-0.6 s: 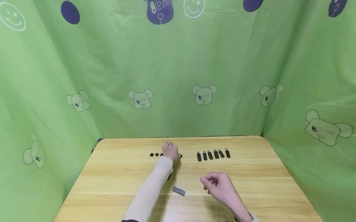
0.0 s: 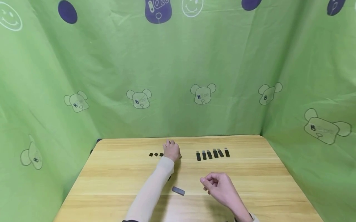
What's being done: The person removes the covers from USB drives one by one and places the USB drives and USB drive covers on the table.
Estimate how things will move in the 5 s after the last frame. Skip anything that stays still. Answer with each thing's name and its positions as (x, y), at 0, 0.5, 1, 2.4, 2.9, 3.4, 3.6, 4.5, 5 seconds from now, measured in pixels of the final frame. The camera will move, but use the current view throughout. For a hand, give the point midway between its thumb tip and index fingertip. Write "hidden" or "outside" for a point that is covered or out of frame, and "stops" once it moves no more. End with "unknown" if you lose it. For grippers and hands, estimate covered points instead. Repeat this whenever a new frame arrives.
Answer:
gray USB drive: (177, 191) (177, 191) (177, 191) (177, 190) (177, 190) (176, 190) (177, 190) (181, 170) (182, 164)
left hand: (188, 154) (188, 151) (178, 144) (167, 174) (167, 176) (168, 177) (169, 178) (171, 172) (176, 168)
right hand: (209, 181) (209, 180) (208, 175) (188, 184) (189, 189) (189, 191) (189, 191) (191, 174) (192, 170)

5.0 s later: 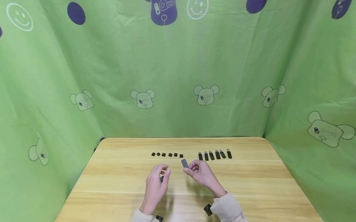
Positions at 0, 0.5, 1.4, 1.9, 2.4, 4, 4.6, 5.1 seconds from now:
gray USB drive: (185, 164) (183, 164) (184, 168) (186, 168) (183, 175) (186, 181) (198, 155) (196, 155)
gray USB drive cover: hidden hidden (190, 165) (186, 161) (180, 167) (152, 157) (167, 167) (168, 168)
left hand: (178, 167) (183, 163) (188, 169) (194, 174) (190, 170) (163, 157) (175, 167) (177, 168)
right hand: (194, 170) (192, 170) (193, 167) (193, 165) (188, 171) (196, 182) (207, 156) (206, 158)

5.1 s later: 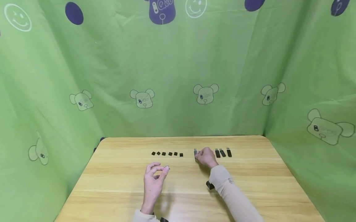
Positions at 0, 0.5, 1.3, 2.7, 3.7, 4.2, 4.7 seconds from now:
gray USB drive cover: (167, 167) (169, 167) (170, 167) (184, 152) (187, 155) (187, 156) hidden
left hand: (177, 167) (177, 168) (178, 168) (192, 151) (195, 155) (195, 153) unknown
right hand: (206, 157) (205, 158) (201, 158) (208, 157) (203, 180) (204, 180) (203, 183)

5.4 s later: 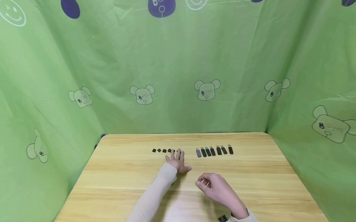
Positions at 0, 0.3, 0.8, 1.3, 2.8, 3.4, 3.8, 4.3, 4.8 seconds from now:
black USB drive: hidden hidden (161, 177) (161, 177) (161, 177) (161, 176) (163, 165) (169, 155) (171, 159)
black USB drive cover: hidden hidden (157, 181) (157, 181) (157, 181) (156, 177) (158, 164) (164, 153) (165, 156)
left hand: (195, 158) (192, 151) (176, 151) (159, 160) (143, 174) (146, 173) (147, 171) (160, 163) (170, 158)
right hand: (204, 183) (206, 180) (201, 173) (196, 174) (170, 172) (173, 175) (175, 167) (180, 158) (181, 162)

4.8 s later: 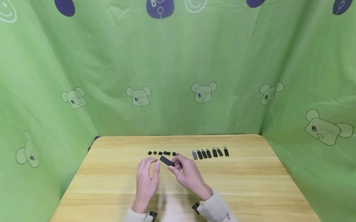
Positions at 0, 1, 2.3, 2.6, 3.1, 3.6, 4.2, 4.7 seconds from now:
black USB drive: (168, 162) (170, 184) (186, 188) (188, 178) (196, 152) (193, 145) (191, 151) (190, 156)
black USB drive cover: (162, 158) (167, 177) (122, 160) (138, 163) (154, 169) (158, 168) stops
left hand: (168, 160) (177, 174) (136, 158) (147, 161) (162, 168) (167, 166) (169, 165) (170, 166)
right hand: (179, 165) (178, 185) (196, 192) (198, 180) (206, 158) (203, 149) (200, 155) (199, 160)

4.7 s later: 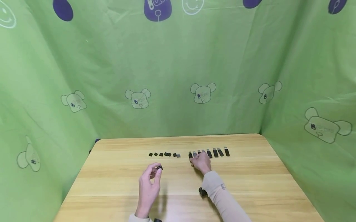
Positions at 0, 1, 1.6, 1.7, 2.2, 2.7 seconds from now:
black USB drive cover: (160, 168) (172, 160) (181, 155) (182, 155) (184, 156) hidden
left hand: (170, 167) (181, 160) (191, 154) (192, 154) (193, 155) unknown
right hand: (200, 160) (204, 154) (204, 152) (205, 152) (207, 157) unknown

